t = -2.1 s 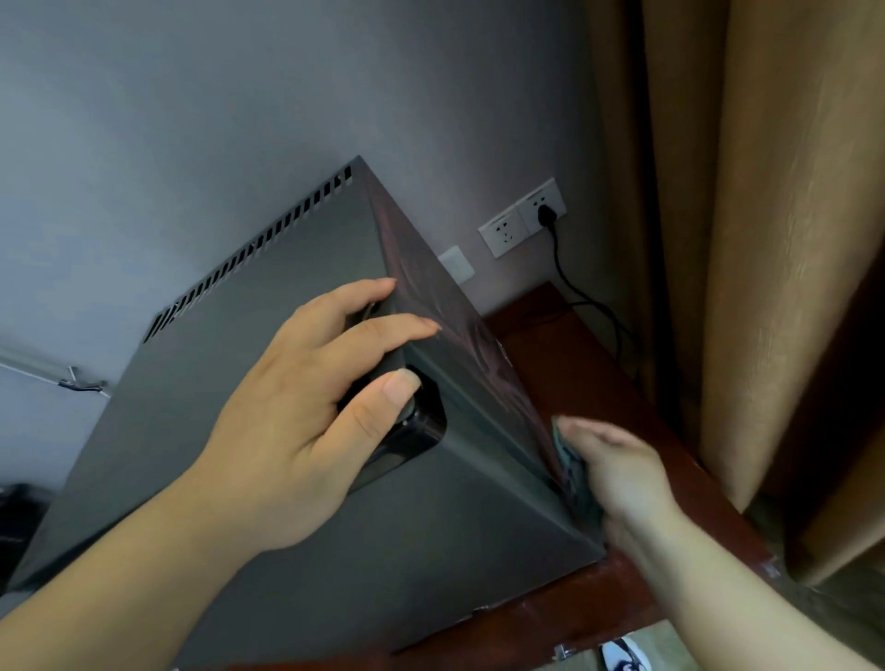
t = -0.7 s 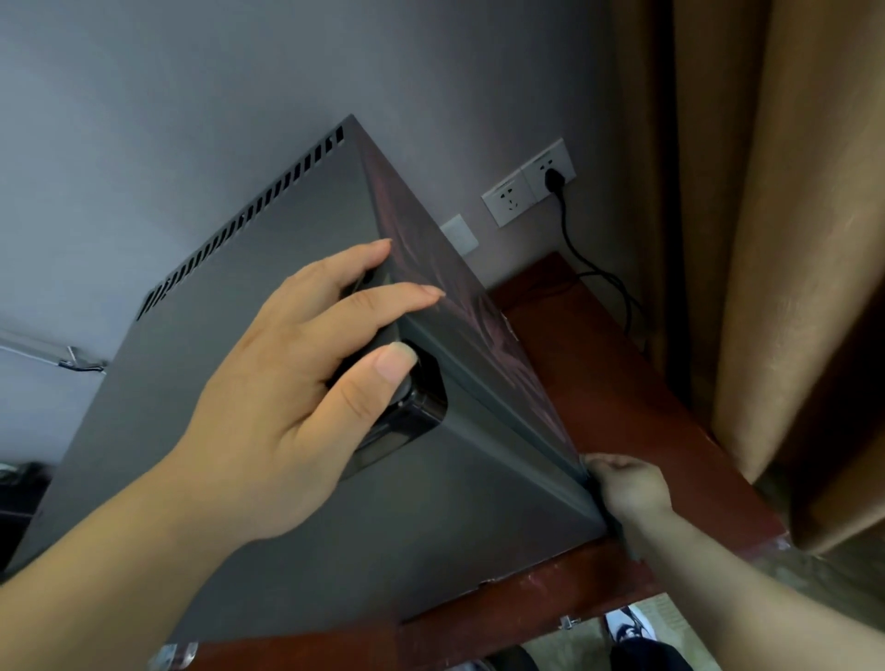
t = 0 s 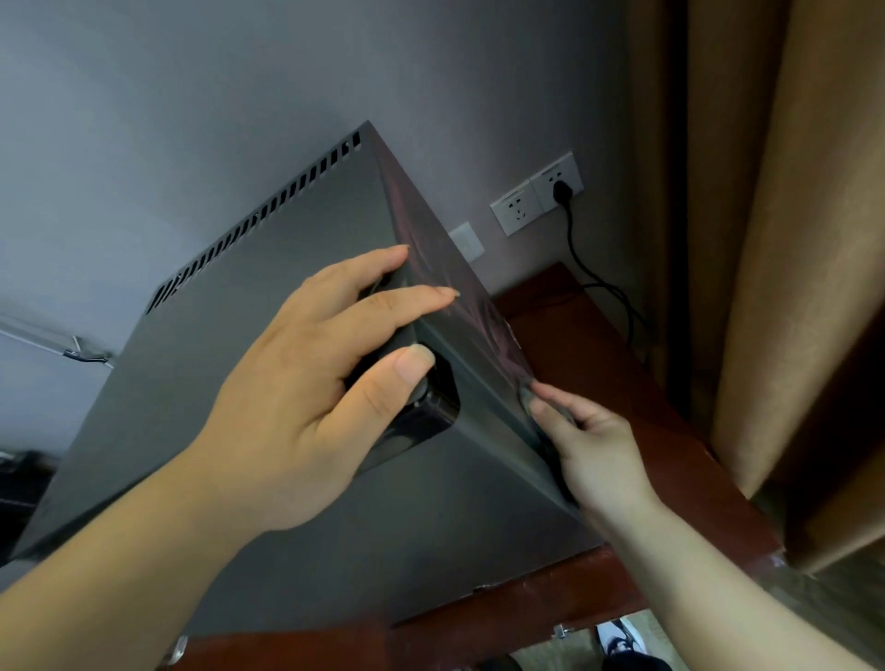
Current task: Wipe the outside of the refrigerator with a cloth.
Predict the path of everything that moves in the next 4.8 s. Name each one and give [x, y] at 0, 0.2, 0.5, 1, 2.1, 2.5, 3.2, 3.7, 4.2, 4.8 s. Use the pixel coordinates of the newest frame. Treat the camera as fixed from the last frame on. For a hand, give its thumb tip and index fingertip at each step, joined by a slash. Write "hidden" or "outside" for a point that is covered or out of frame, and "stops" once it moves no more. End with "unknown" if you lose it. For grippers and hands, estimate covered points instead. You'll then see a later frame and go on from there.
gray-green cloth: [543, 436] [550, 441] [534, 414] [484, 358] [456, 326] [448, 316] [459, 328] [480, 349] [463, 289] [419, 228]
left hand: [408, 339]/[447, 288] [407, 340]/[447, 288] [411, 340]/[435, 270] [414, 352]/[408, 248] [373, 343]/[360, 217] [358, 339]/[342, 207] [367, 334]/[345, 202] [372, 292]/[380, 198] [377, 246]/[386, 170] [382, 236]/[379, 165]
right hand: [532, 407]/[531, 392] [531, 397]/[530, 387] [513, 373]/[511, 358] [465, 326]/[461, 298] [427, 283]/[418, 248] [423, 268]/[411, 233] [428, 277]/[417, 246] [454, 311]/[447, 285] [443, 281]/[439, 258] [409, 236]/[397, 202]

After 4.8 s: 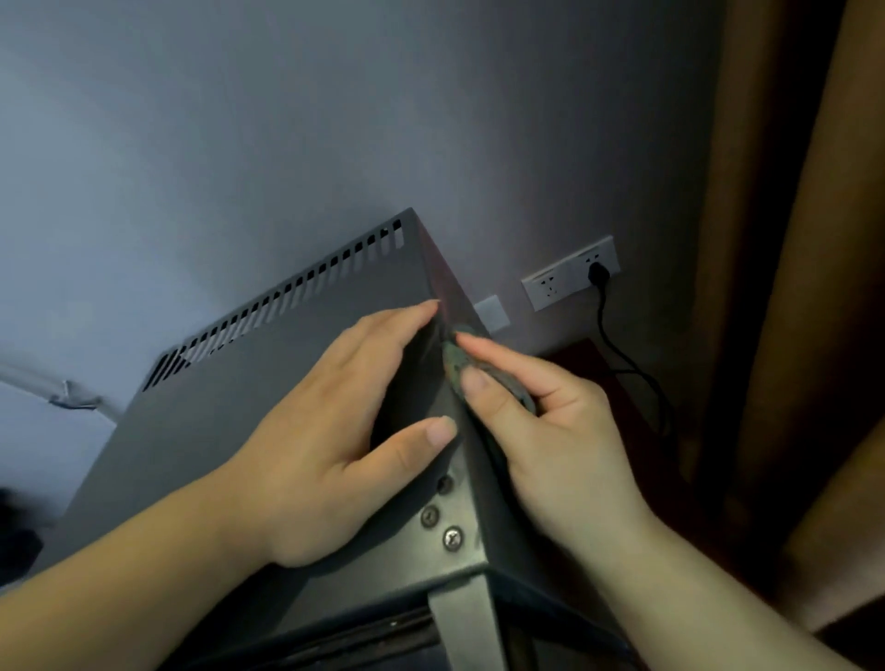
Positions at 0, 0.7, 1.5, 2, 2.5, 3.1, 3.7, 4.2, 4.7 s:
gray-green cloth: [481, 383] [516, 424] [546, 469] [592, 548] [613, 580] [605, 575] [593, 551] [559, 494] [542, 460]
left hand: [445, 416]/[440, 305] [447, 413]/[468, 360] unknown
right hand: [467, 391]/[457, 349] [501, 427]/[503, 400] [532, 466]/[526, 442] [563, 499]/[558, 482] [592, 533]/[588, 524] [576, 516]/[573, 508] [569, 490]/[569, 489] [559, 470]/[548, 460] [555, 438]/[531, 426]

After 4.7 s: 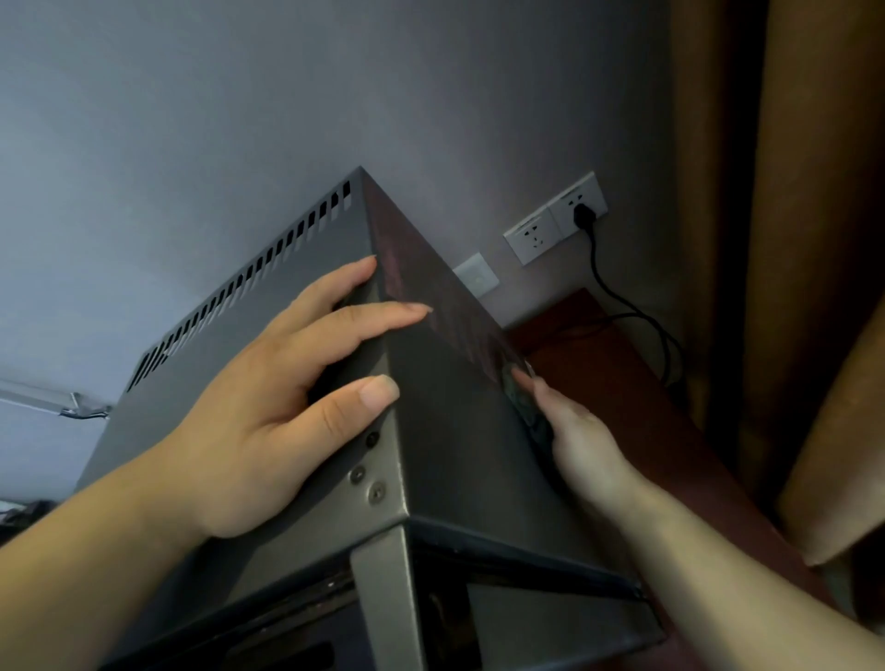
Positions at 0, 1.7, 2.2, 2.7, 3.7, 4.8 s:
gray-green cloth: [530, 412] [449, 336] [390, 271] [384, 255] [379, 207] [432, 259]
right hand: [540, 389]/[517, 380] [455, 296]/[417, 283] [411, 285]/[380, 245] [404, 242]/[372, 215] [374, 179]/[365, 162] [416, 192]/[411, 233]

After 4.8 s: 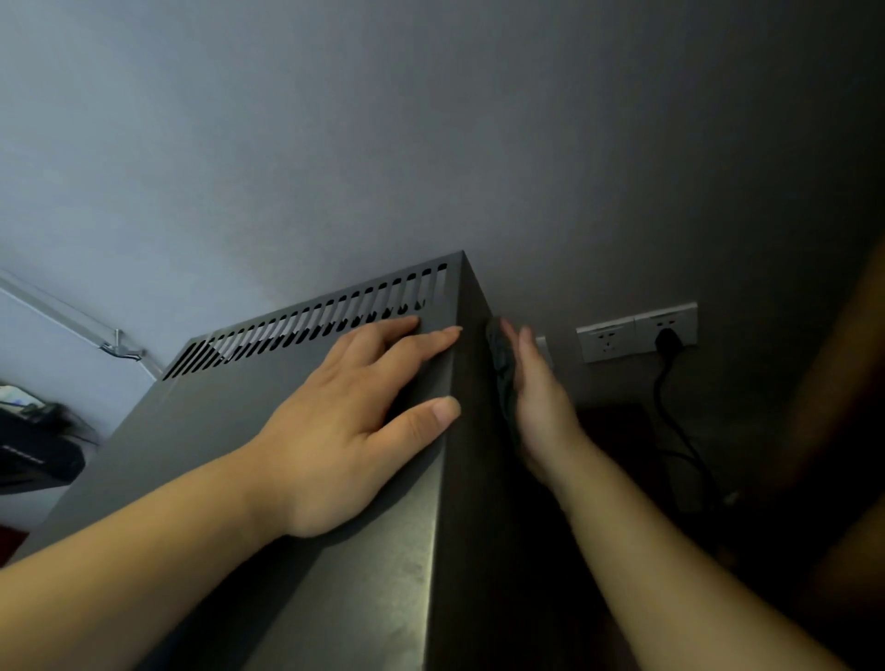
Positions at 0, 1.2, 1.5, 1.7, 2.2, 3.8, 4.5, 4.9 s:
gray-green cloth: [503, 374] [521, 419] [533, 452] [528, 417] [538, 438] [578, 614] [565, 505] [563, 500]
left hand: [451, 402]/[461, 319] [452, 402]/[462, 319] [457, 401]/[470, 323] [460, 402]/[473, 325] [453, 411]/[481, 348] [458, 429]/[481, 346] [459, 410]/[485, 340] [463, 414]/[487, 340]
right hand: [514, 317]/[489, 326] [529, 388]/[504, 381] [542, 412]/[518, 408] [547, 386]/[529, 382] [564, 394]/[531, 392] [598, 544]/[571, 559] [582, 438]/[543, 458] [578, 440]/[539, 453]

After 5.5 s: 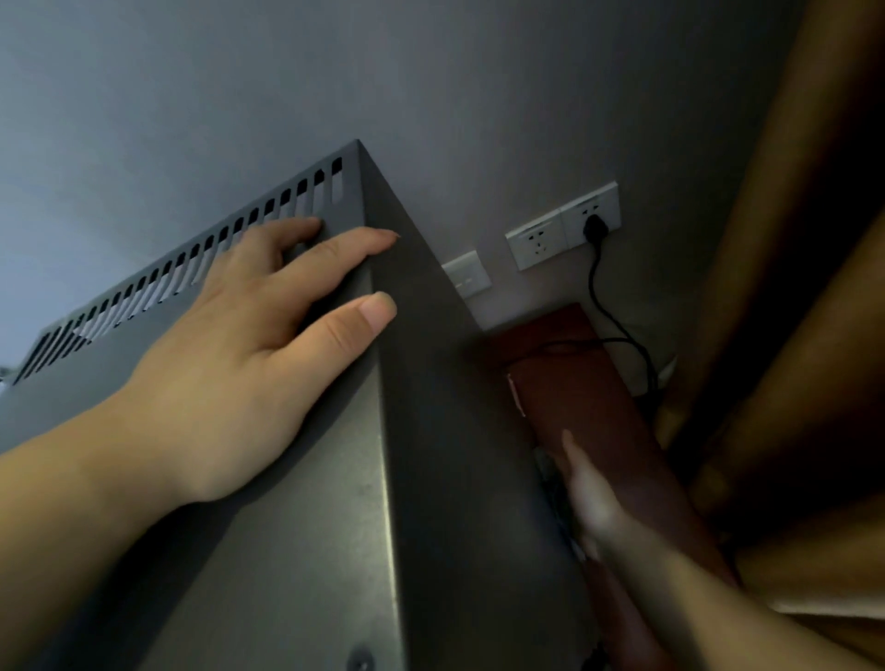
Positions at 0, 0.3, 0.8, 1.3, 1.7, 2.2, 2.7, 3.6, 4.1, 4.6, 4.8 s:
gray-green cloth: [557, 501] [521, 427] [515, 435] [492, 402] [469, 376] [399, 274] [387, 216] [516, 537] outside [596, 586] [574, 534]
left hand: [384, 308]/[396, 223] [369, 306]/[393, 222] [360, 297]/[385, 209] [335, 271]/[343, 200] [329, 270]/[324, 185] [330, 266]/[319, 188] [329, 267]/[314, 189] [325, 323]/[318, 273] [372, 572]/[361, 384] [385, 552]/[362, 374] [376, 546]/[356, 373]
right hand: [563, 425]/[528, 433] [528, 372]/[495, 383] [524, 373]/[480, 377] [513, 362]/[473, 349] [483, 336]/[427, 347] [397, 286]/[385, 229] [403, 214]/[381, 175] [553, 556]/[479, 473] [611, 658]/[538, 585] [590, 508]/[541, 535] [570, 452]/[522, 479]

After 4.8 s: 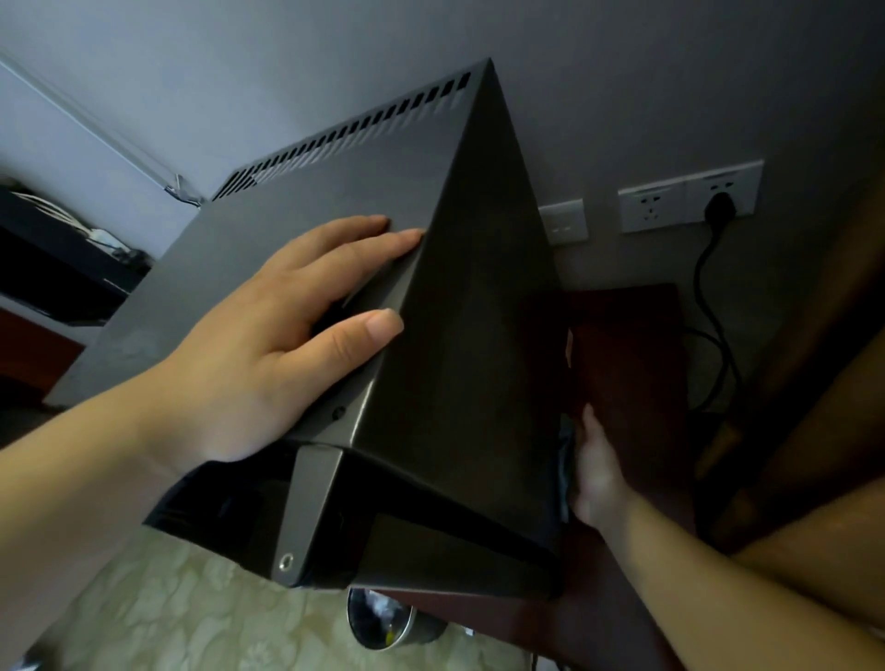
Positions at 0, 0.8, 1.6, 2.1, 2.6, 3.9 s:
gray-green cloth: [566, 466] [509, 477] outside outside [140, 366] [150, 295]
left hand: [386, 305]/[413, 224] [198, 307]/[242, 256] outside outside [122, 368]/[161, 356] [128, 292]/[158, 262]
right hand: [589, 401]/[541, 411] [566, 363]/[461, 364] outside outside [151, 384]/[180, 345] [109, 330]/[151, 289]

